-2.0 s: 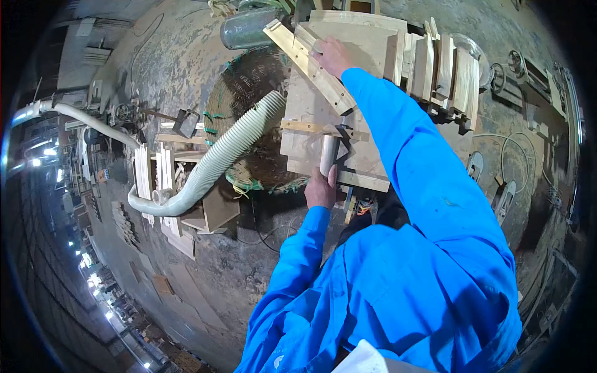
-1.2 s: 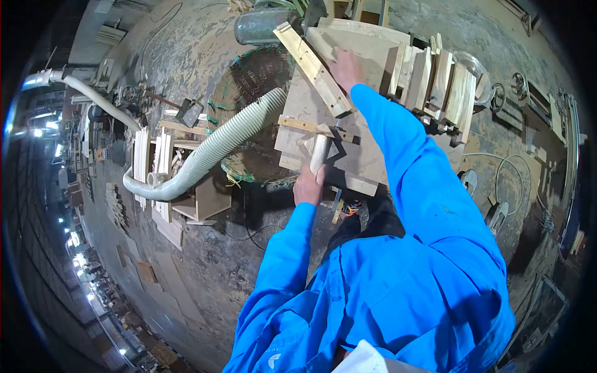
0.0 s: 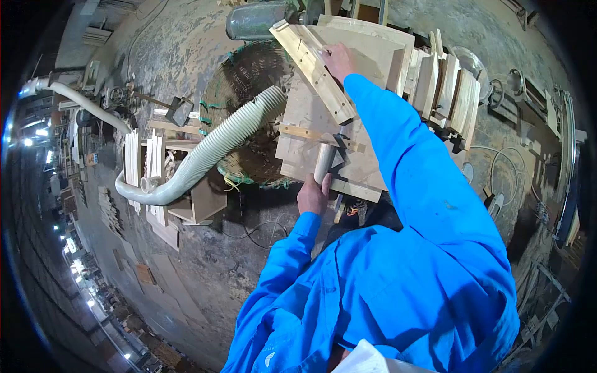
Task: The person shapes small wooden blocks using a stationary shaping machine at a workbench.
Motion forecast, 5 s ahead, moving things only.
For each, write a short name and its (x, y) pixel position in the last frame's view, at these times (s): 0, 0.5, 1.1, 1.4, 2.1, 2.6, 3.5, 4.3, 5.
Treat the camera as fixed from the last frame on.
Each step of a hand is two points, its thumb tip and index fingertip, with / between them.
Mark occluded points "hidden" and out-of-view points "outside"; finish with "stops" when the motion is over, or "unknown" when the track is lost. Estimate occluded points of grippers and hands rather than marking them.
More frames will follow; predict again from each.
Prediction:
wooden sliding jig with handle: (325, 158) (324, 156) (323, 159) (326, 159) (323, 158) (323, 157) (326, 161) (324, 157) (316, 169)
small wooden block: (314, 45) (315, 42) (325, 54) (313, 43) (310, 38) (314, 39) (307, 42) (307, 35) (302, 56)
left hand: (329, 175)/(316, 181) (329, 174)/(316, 180) (329, 177)/(315, 181) (330, 177)/(318, 183) (327, 174)/(314, 180) (328, 175)/(315, 181) (329, 179)/(316, 185) (327, 174)/(314, 179) (323, 186)/(311, 191)
right hand: (319, 51)/(322, 48) (319, 53)/(322, 50) (335, 61)/(340, 58) (319, 51)/(323, 53) (312, 43)/(316, 44) (315, 47)/(320, 44) (314, 44)/(319, 45) (310, 37)/(312, 38) (304, 58)/(307, 57)

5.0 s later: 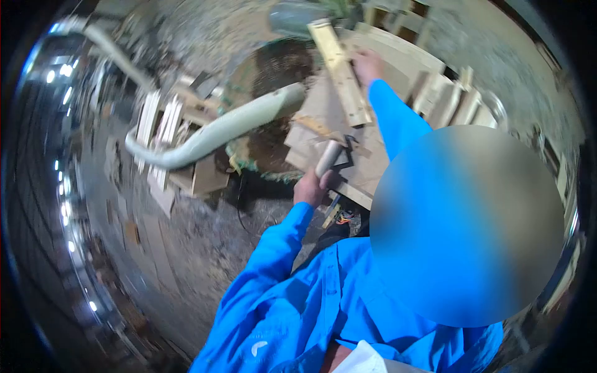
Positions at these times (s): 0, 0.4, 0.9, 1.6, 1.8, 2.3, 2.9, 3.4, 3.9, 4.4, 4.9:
wooden sliding jig with handle: (330, 155) (347, 163) (345, 183) (327, 167) (327, 167) (325, 167) (328, 168) (329, 166) (341, 146) (346, 141) (336, 156)
small wooden block: (354, 52) (424, 109) (277, 114) hidden hidden hidden hidden hidden hidden hidden hidden
brown-sided wooden block: (419, 90) hidden hidden (412, 119) (407, 116) (384, 90) (352, 68) (355, 60) (366, 44) (376, 43) (366, 62)
left hand: (331, 173)/(318, 174) (346, 182)/(332, 182) (342, 199)/(332, 195) (325, 184)/(313, 184) (326, 184)/(313, 183) (323, 183)/(309, 184) (325, 185)/(312, 186) (327, 184)/(313, 184) (340, 161)/(325, 163) (344, 159)/(329, 159) (333, 173)/(319, 175)
right hand: (354, 55)/(357, 55) (427, 107)/(426, 103) (269, 123)/(275, 108) (398, 134)/(406, 128) (383, 133)/(389, 126) (374, 103)/(386, 100) (357, 78)/(362, 74) (357, 72)/(362, 67) (366, 53)/(371, 49) (374, 56)/(381, 51) (370, 76)/(375, 79)

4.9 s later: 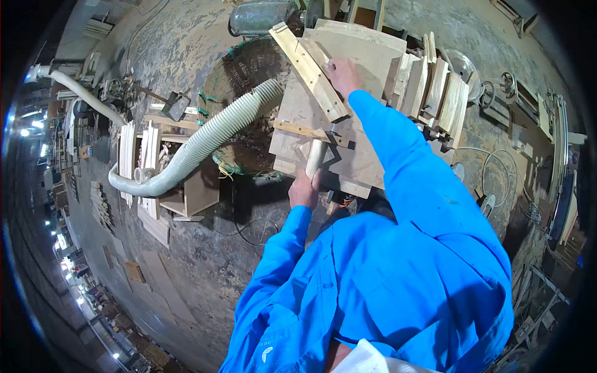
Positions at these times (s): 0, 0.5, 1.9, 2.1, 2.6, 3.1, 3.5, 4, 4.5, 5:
wooden sliding jig with handle: (316, 154) (317, 152) (317, 147) (317, 153) (316, 154) (321, 135) (321, 139) (317, 152) stops
brown-sided wooden block: (317, 53) (308, 41) (321, 49) (312, 46) (304, 39) (312, 25) (315, 30) (322, 51) (310, 44) (303, 34)
left hand: (319, 171)/(306, 177) (320, 168)/(308, 175) (321, 164)/(307, 170) (321, 170)/(308, 176) (319, 170)/(306, 177) (326, 152)/(313, 158) (325, 155)/(311, 163) (320, 170)/(307, 173) stops
right hand: (324, 66)/(331, 67) (313, 50)/(318, 50) (330, 55)/(332, 54) (318, 53)/(320, 55) (308, 42)/(309, 42) (314, 28)/(316, 28) (318, 36)/(321, 32) (325, 51)/(330, 52) (313, 50)/(316, 49) (305, 39)/(309, 38)

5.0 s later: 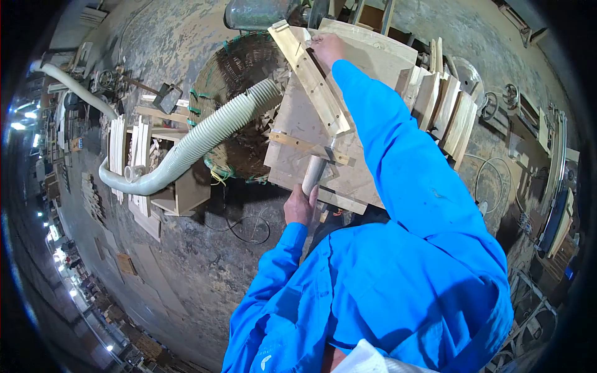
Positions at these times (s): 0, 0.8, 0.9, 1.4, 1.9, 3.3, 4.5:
wooden sliding jig with handle: (314, 170) (319, 156) (316, 159) (310, 175) (322, 192) (308, 176) (310, 182)
brown-sided wooden block: (304, 36) (313, 30) (307, 32) (319, 62) (216, 140) hidden hidden
pale wooden block: (408, 87) (408, 87) (408, 87) (408, 87) (408, 87) (389, 83) (311, 60)
left hand: (316, 187)/(304, 191) (322, 175)/(309, 178) (320, 178)/(306, 181) (314, 194)/(301, 196) (325, 210)/(314, 209) (311, 194)/(299, 196) (313, 200)/(300, 204)
right hand: (306, 43)/(311, 41) (312, 35)/(318, 32) (308, 40)/(310, 32) (322, 64)/(323, 60) (214, 148)/(211, 131) (368, 116)/(376, 106) (316, 74)/(318, 71)

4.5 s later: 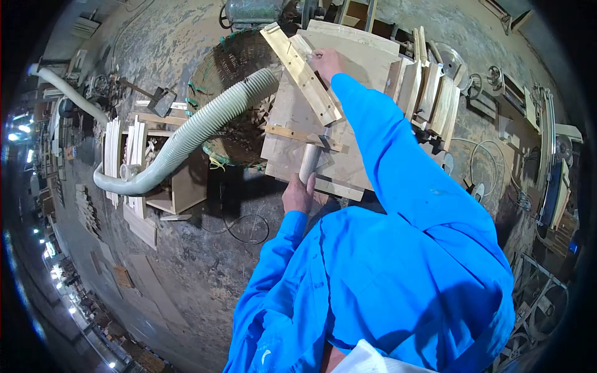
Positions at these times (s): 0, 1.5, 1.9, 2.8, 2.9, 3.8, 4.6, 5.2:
wooden sliding jig with handle: (310, 159) (317, 137) (314, 138) (315, 139) (315, 139) (315, 138) (310, 159) (314, 140)
pale wooden block: (303, 48) (304, 30) (313, 32) (302, 32) (299, 31) (308, 28) (295, 39) (295, 26)
left hand: (314, 176)/(301, 182) (320, 154)/(306, 161) (319, 155)/(304, 160) (320, 156)/(307, 164) (318, 155)/(306, 162) (319, 155)/(305, 161) (314, 176)/(301, 182) (317, 156)/(304, 163)
right hand: (310, 58)/(311, 56) (313, 34)/(314, 33) (325, 41)/(331, 35) (311, 32)/(311, 34) (310, 31)/(310, 32) (317, 32)/(319, 29) (301, 40)/(304, 42) (305, 24)/(305, 27)

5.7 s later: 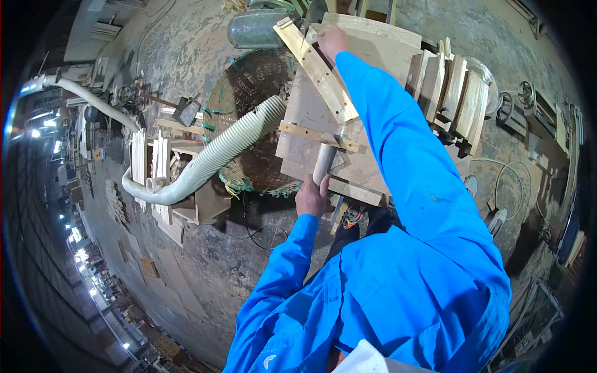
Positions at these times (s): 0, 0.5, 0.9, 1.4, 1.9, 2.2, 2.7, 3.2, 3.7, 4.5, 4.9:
wooden sliding jig with handle: (325, 159) (323, 167) (329, 179) (329, 175) (316, 177) (315, 176) (313, 179) (315, 181) (316, 182) (316, 173) (320, 157)
pale wooden block: (312, 34) (315, 47) (225, 88) hidden hidden hidden hidden hidden hidden hidden hidden
pale and brown wooden block: (418, 75) (418, 75) (418, 75) (418, 75) (409, 95) (403, 91) (382, 97) (332, 78) (312, 65) (305, 53) (310, 40)
left hand: (327, 177)/(315, 183) (328, 186)/(316, 191) (333, 198)/(321, 202) (332, 196)/(321, 199) (319, 196)/(308, 198) (318, 194)/(308, 196) (316, 196)/(304, 201) (319, 200)/(306, 204) (319, 199)/(307, 205) (318, 190)/(307, 194) (324, 174)/(311, 178)
right hand: (314, 36)/(319, 38) (312, 47)/(319, 46) (240, 96)/(239, 85) (330, 158)/(333, 142) (407, 121)/(420, 115) (387, 111)/(396, 100) (388, 96)/(372, 84) (339, 86)/(346, 80) (317, 76)/(318, 73) (317, 62)/(316, 61) (320, 46)/(319, 44)

